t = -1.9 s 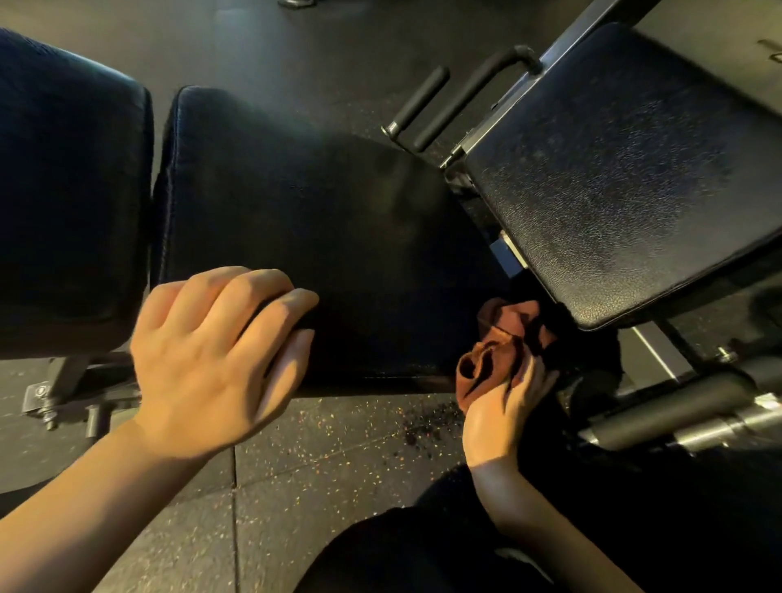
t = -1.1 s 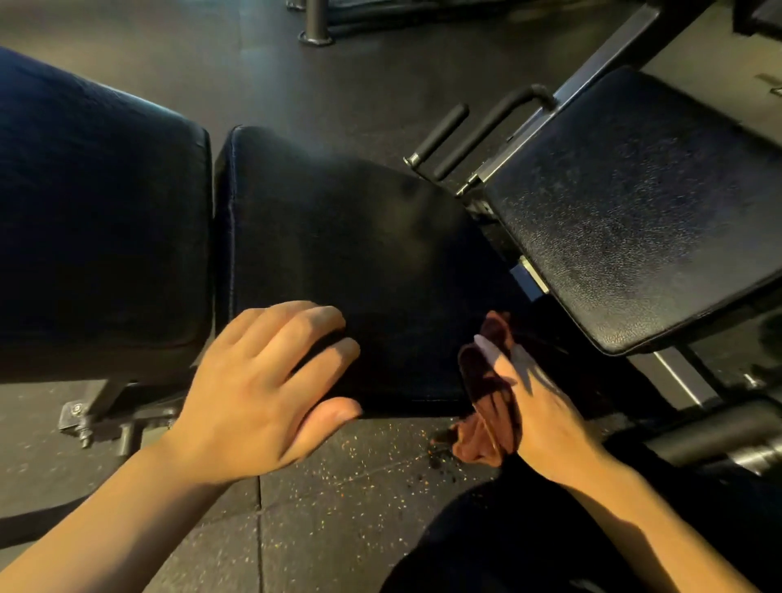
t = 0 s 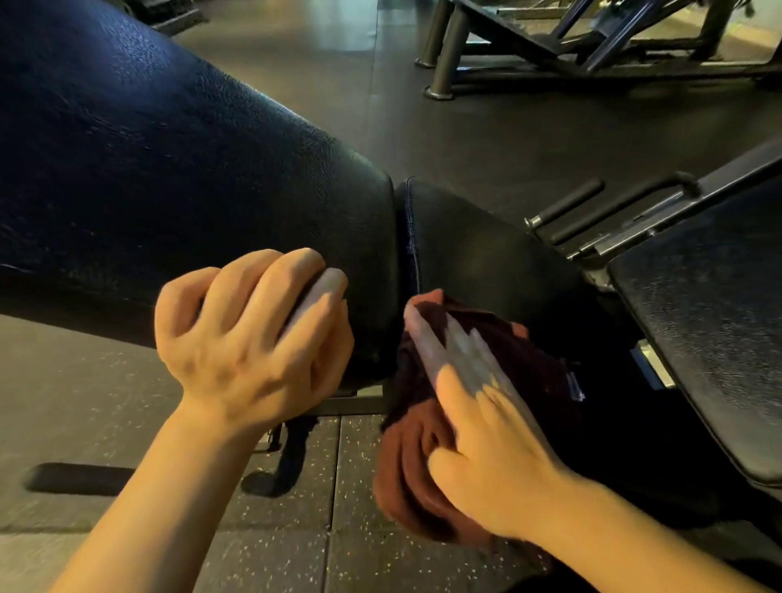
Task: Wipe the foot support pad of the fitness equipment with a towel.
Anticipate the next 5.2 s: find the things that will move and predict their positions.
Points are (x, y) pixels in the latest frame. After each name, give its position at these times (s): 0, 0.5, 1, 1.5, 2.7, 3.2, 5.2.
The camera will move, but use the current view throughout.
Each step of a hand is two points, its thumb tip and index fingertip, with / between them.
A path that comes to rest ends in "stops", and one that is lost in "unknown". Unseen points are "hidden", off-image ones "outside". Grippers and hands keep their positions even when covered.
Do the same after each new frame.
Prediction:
reddish-brown towel: (458, 416) (465, 398) (697, 475) outside outside outside outside
left hand: (320, 281)/(329, 269) (370, 285)/(372, 278) (686, 440)/(673, 417) outside/(766, 376) outside outside outside
right hand: (434, 432)/(422, 414) (465, 418)/(429, 360) (730, 458)/(741, 390) outside outside outside outside

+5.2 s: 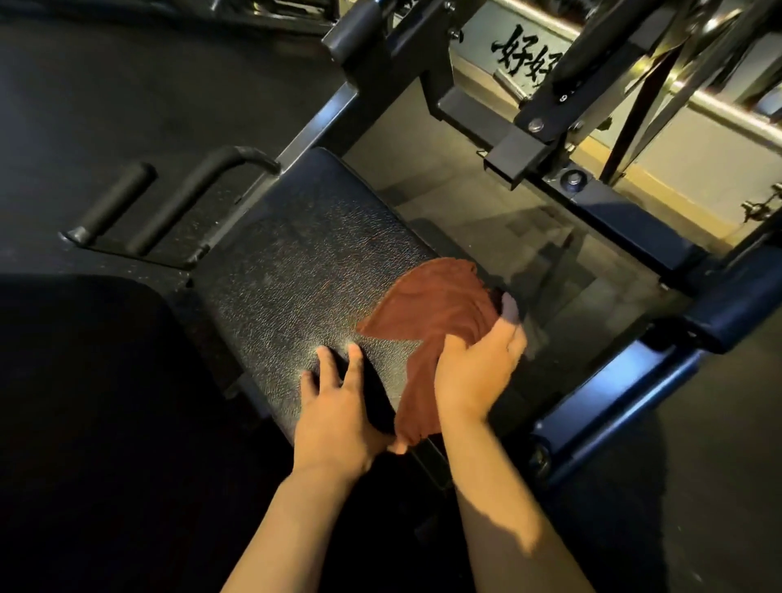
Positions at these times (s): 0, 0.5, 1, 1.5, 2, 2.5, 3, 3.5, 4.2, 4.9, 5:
reddish-brown towel: (437, 328) (455, 324) (474, 321) (387, 379) (342, 428) (296, 374) (334, 422) (322, 405) (309, 347) (391, 305) (389, 306)
left hand: (408, 438)/(349, 334) (229, 407)/(227, 411) (235, 382)/(236, 391) (230, 397)/(228, 400) outside/(238, 571) outside/(227, 578) (242, 588)/(238, 577) (228, 572)/(222, 563) (237, 554)/(233, 552) (184, 414)/(150, 367) (196, 412)/(170, 367)

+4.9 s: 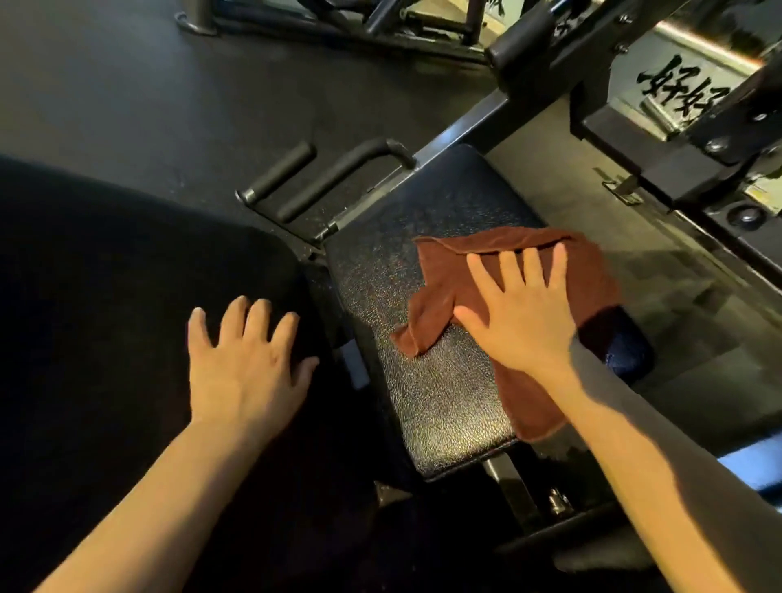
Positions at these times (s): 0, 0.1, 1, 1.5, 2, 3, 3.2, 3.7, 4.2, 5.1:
reddish-brown towel: (513, 306) (511, 306) (490, 215) (457, 182) (406, 201) (429, 362) (414, 356) hidden hidden hidden
left hand: (315, 355)/(293, 308) (320, 358)/(304, 315) (313, 393)/(284, 381) (312, 383)/(290, 356) (314, 384)/(291, 360) (314, 366)/(310, 335) (316, 382)/(326, 346) unknown
right hand: (460, 309)/(478, 267) (449, 313)/(462, 272) (491, 219)/(528, 177) (446, 135)/(470, 140) (324, 228)/(344, 222) (392, 438)/(378, 412) (361, 378)/(363, 377) unknown

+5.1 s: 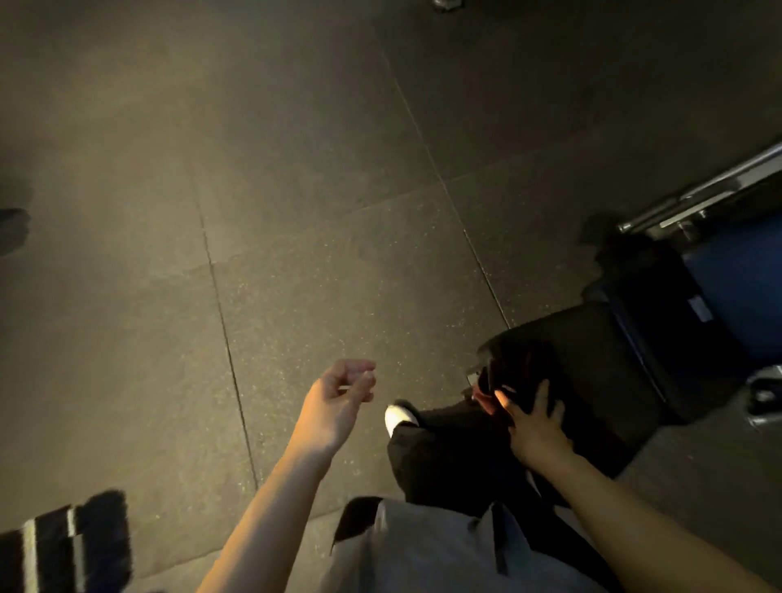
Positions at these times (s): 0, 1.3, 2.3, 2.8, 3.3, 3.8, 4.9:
reddish-brown towel: (513, 385) (567, 404) (543, 388) (563, 440) (550, 391) (591, 375) (532, 359)
left hand: (369, 374)/(378, 368) (648, 233)/(650, 244) (622, 335)/(620, 345) (570, 361)/(595, 371) (582, 345)/(601, 369) (629, 310)/(630, 318) (617, 339)/(616, 351)
right hand: (511, 428)/(500, 391) (576, 403)/(592, 421) (553, 418)/(509, 441) (589, 480)/(551, 514) (550, 375)/(540, 420) (619, 370)/(627, 412) (512, 322)/(550, 374)

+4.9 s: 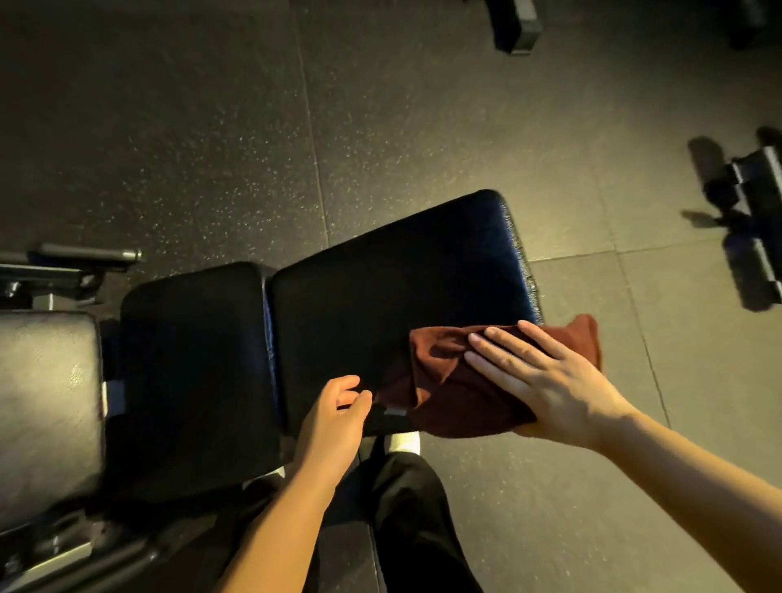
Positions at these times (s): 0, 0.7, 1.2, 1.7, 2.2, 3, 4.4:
reddish-brown towel: (489, 377) (511, 361) (493, 363) (482, 383) (454, 394) (495, 331) (511, 280)
left hand: (367, 387)/(361, 369) (474, 333)/(436, 299) (456, 342)/(435, 309) (463, 364)/(450, 325) (372, 410)/(371, 363) (331, 407)/(327, 370) (334, 410)/(335, 374)
right hand: (507, 437)/(470, 353) (502, 331)/(580, 285) (523, 329)/(562, 306) (536, 348)/(545, 329) (444, 385)/(481, 335) (404, 306)/(423, 263) (497, 237)/(520, 230)

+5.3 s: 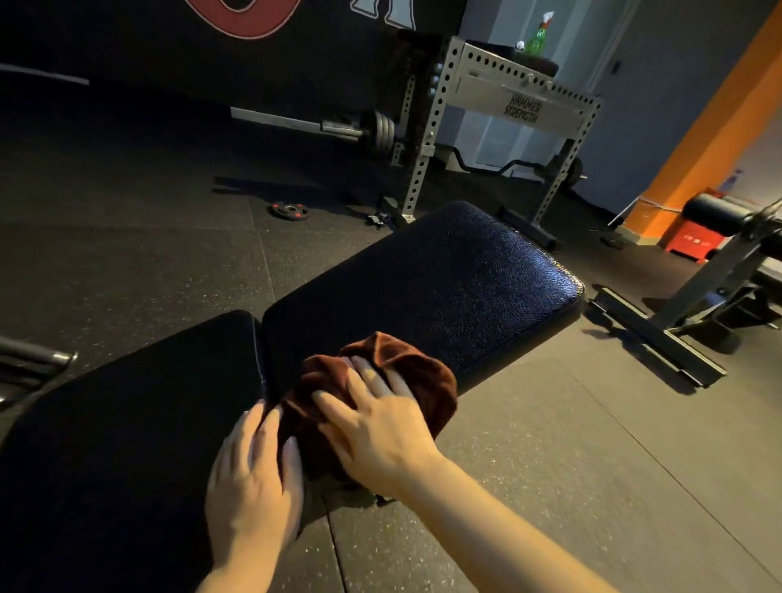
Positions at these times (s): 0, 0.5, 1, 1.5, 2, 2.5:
reddish-brown towel: (373, 397) (458, 308) (354, 409) (374, 404) (249, 452) (198, 523)
left hand: (291, 441)/(275, 411) (271, 474)/(251, 446) (256, 481)/(239, 442) (246, 474)/(245, 447) (116, 562)/(106, 537) (100, 582)/(93, 545)
right hand: (325, 419)/(322, 392) (400, 286)/(404, 263) (333, 467)/(315, 418) (347, 466)/(324, 421) (189, 473)/(181, 421) (123, 589)/(116, 542)

